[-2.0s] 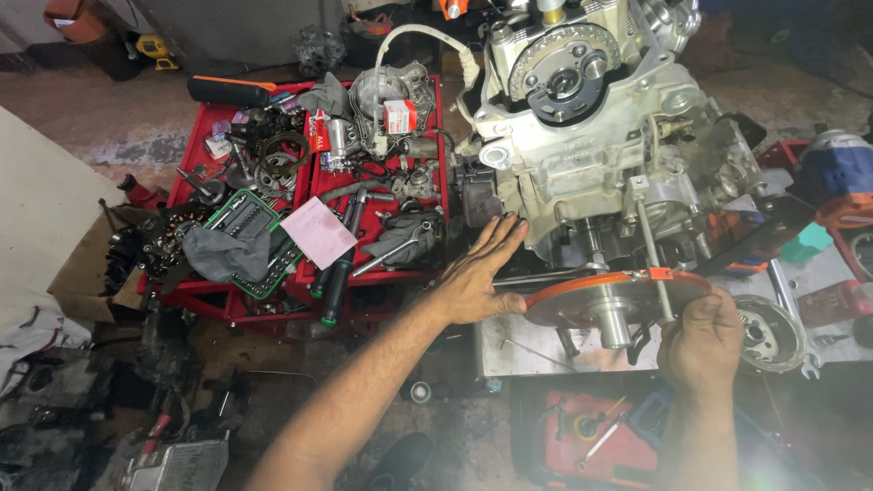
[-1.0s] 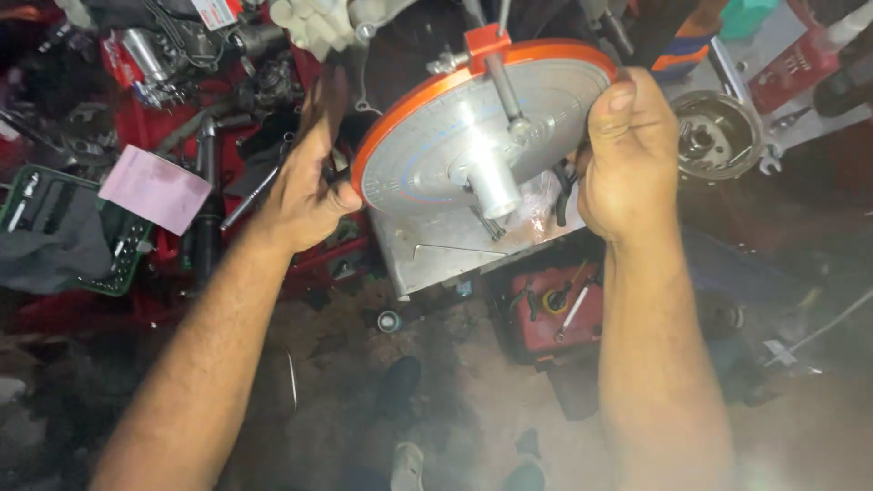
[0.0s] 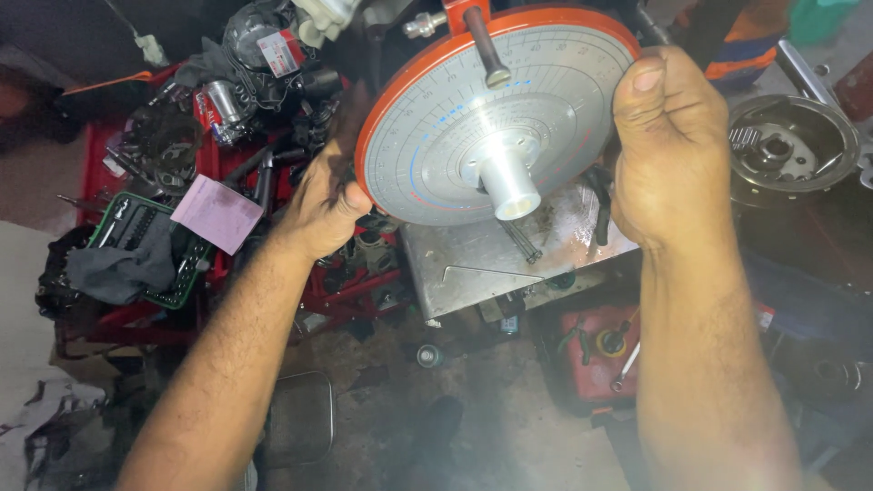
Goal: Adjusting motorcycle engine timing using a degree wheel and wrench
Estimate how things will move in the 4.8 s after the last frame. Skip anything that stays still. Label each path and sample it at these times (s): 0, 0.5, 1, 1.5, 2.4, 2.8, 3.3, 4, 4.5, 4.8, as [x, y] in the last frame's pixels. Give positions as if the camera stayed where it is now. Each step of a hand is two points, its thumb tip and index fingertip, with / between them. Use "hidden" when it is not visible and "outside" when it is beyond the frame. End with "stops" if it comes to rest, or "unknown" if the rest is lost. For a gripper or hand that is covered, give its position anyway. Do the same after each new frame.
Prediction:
orange-rimmed degree wheel: [496, 120] [492, 124] [491, 125] [489, 141] [494, 148] [494, 136] [493, 149] stops
silver combination wrench: [414, 146] [414, 146] [414, 146] [414, 146] [414, 146] [414, 146] [389, 133] [301, 216] [389, 249] [397, 242]
left hand: [356, 195]/[366, 84] [351, 197]/[370, 87] [349, 201]/[362, 93] [329, 199]/[342, 84] [354, 180]/[362, 75] [363, 178]/[359, 68] [328, 112]/[308, 128] [241, 237]/[258, 234] [358, 267]/[372, 244] [373, 250]/[390, 233]
right hand: [648, 67]/[622, 100] [645, 71]/[625, 111] [644, 74]/[619, 107] [633, 88]/[620, 90] [651, 79]/[628, 113] [647, 73]/[607, 111] [620, 130]/[586, 147] [627, 129]/[607, 139] [613, 146]/[605, 153] [534, 251]/[540, 243]

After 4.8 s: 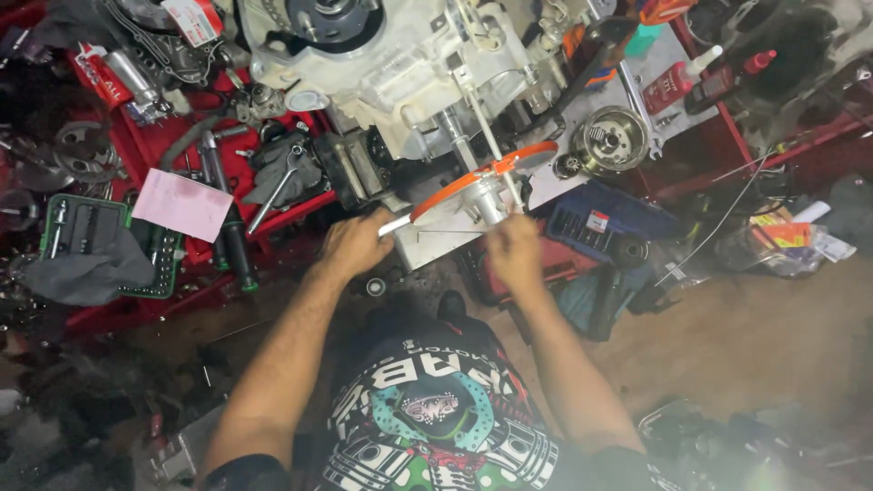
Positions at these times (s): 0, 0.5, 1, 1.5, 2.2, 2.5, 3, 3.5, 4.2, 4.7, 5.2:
orange-rimmed degree wheel: [480, 180] [480, 180] [480, 180] [480, 180] [489, 196] [481, 200] [480, 200] [481, 202] [486, 199] [497, 200] [486, 198]
silver combination wrench: [396, 225] [402, 232] [409, 224] [383, 229] [361, 232] stops
long thin hex key: [447, 230] [434, 233] [449, 267] [462, 59] outside outside outside outside outside [480, 2] [393, 34]
left hand: [388, 237]/[392, 221] [400, 241]/[405, 225] [405, 232]/[411, 224] [403, 228]/[405, 202] [419, 235]/[421, 229] [437, 230]/[441, 199] [450, 223]/[450, 194] [452, 222]/[450, 194] [447, 215]/[444, 191] [451, 215]/[443, 191] [404, 203]/[404, 184]
right hand: [493, 225]/[495, 220] [451, 233]/[449, 232] [461, 283]/[463, 272] [473, 13]/[495, 57] outside outside outside outside outside outside outside/[327, 34]

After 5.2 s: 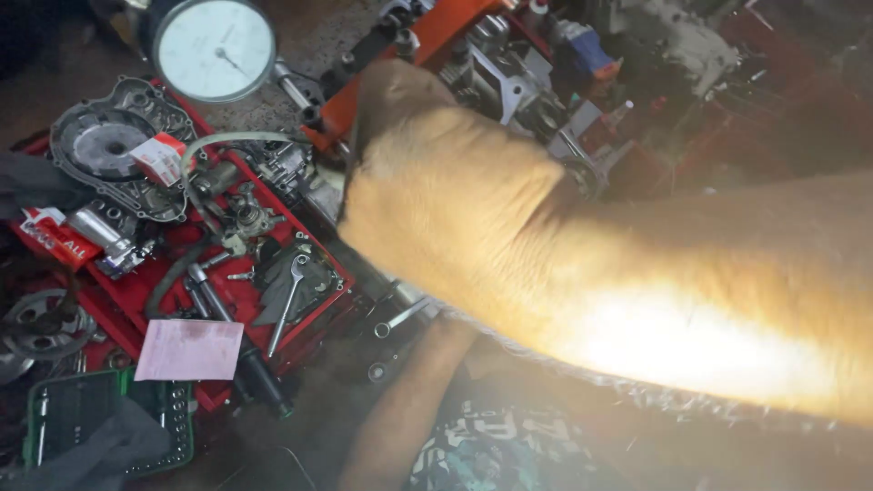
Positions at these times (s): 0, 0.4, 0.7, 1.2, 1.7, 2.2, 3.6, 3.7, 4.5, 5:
orange-rimmed degree wheel: [529, 249] [527, 249] [526, 252] [532, 253] [530, 253] [529, 253] [542, 230] stops
silver combination wrench: [411, 312] [411, 312] [411, 312] [411, 312] [411, 312] [411, 312] [451, 287] [453, 289] [460, 286] [460, 286]
long thin hex key: [499, 134] [482, 169] [463, 207] [543, 196] [575, 165] [597, 162] [485, 286] stops
chrome ratchet with socket: [288, 304] [288, 304] [288, 304] [288, 304] [288, 304] [288, 304] [288, 304] [288, 304] [303, 275] [304, 280]
left hand: [532, 265]/[518, 251] [527, 260]/[518, 246] [529, 259]/[519, 245] [528, 260]/[520, 247] [530, 256]/[523, 246] [528, 257]/[522, 248] [417, 314]/[414, 301] [417, 313]/[415, 298] [296, 302]/[292, 296] [304, 302]/[289, 290]
right hand: [551, 127]/[544, 156] [467, 122]/[471, 136] [462, 126]/[465, 141] [549, 161]/[522, 146] [558, 215]/[534, 212] [566, 201]/[538, 190] [492, 291]/[487, 293] [495, 292]/[486, 293] [527, 332]/[526, 316] [501, 329]/[494, 311]

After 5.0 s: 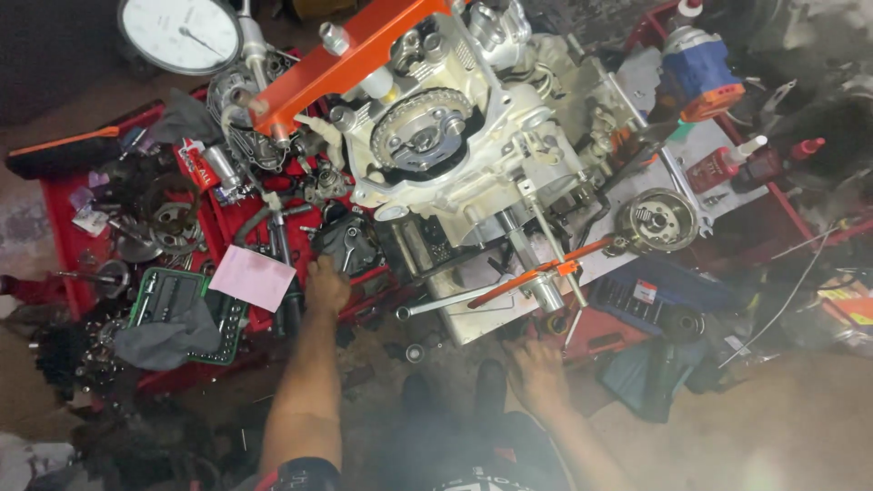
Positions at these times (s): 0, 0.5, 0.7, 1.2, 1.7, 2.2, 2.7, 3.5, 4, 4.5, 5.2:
orange-rimmed degree wheel: [537, 274] [537, 274] [537, 274] [537, 274] [537, 274] [538, 271] [536, 271] [536, 269] [542, 261] stops
chrome ratchet with socket: [346, 255] [335, 261] [317, 285] [381, 222] [378, 207] [383, 198] [381, 211] [385, 205] [392, 202] [388, 198] [390, 194]
left hand: [340, 274]/[332, 260] [333, 280]/[322, 273] [309, 310]/[300, 299] [363, 248]/[334, 235] [311, 203]/[311, 223] [317, 175]/[308, 216] [350, 237]/[341, 232] [349, 216]/[351, 184] [379, 224]/[356, 213] [376, 219]/[351, 218] [376, 215]/[357, 214]
right hand: [508, 363]/[506, 342] [556, 351]/[555, 333] [601, 337]/[602, 321] [630, 303]/[638, 288] [613, 276]/[622, 249] [605, 266]/[611, 240] [604, 259]/[612, 238] [600, 245]/[589, 231] [611, 240]/[603, 222] [616, 221]/[609, 218] [618, 218]/[608, 220]

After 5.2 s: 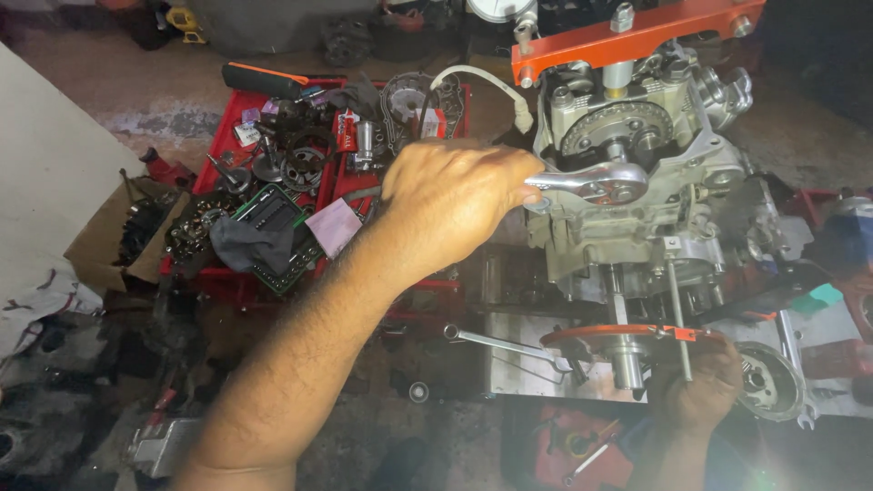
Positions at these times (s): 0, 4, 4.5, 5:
right hand: [724, 342]/[713, 338] [721, 344]/[709, 314] [718, 346]/[706, 315] [725, 353]/[715, 322]

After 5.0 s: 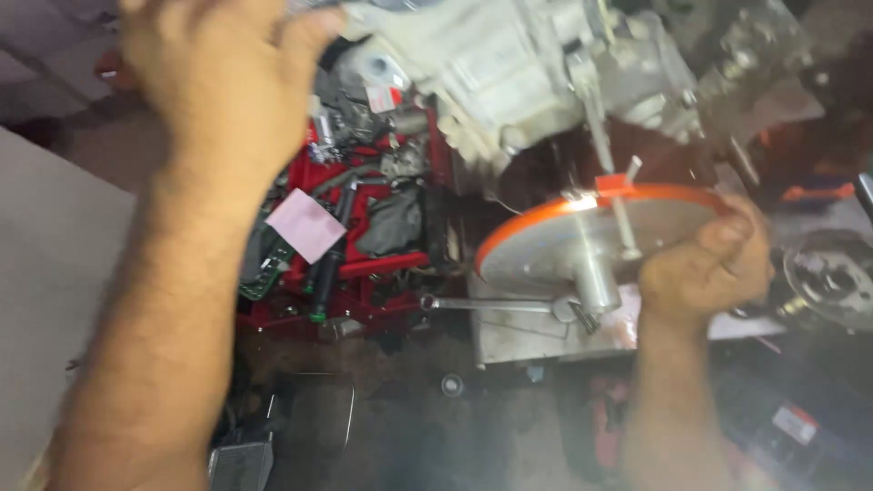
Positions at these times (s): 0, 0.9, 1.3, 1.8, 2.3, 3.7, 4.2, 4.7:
orange-rimmed degree wheel: [593, 243] [600, 245] [599, 245] [599, 244] [600, 244] [591, 225] [592, 226] [598, 242]
left hand: [350, 23]/outside [368, 25]/[295, 29] [351, 14]/[295, 29] [360, 9]/[293, 20] [349, 5]/[295, 26] unknown
right hand: [741, 227]/[726, 193] [748, 231]/[686, 204] [744, 233]/[684, 206] [745, 229]/[693, 209] [744, 233]/[697, 224] [734, 215]/[713, 188] [739, 217]/[713, 189] [659, 311]/[652, 313]

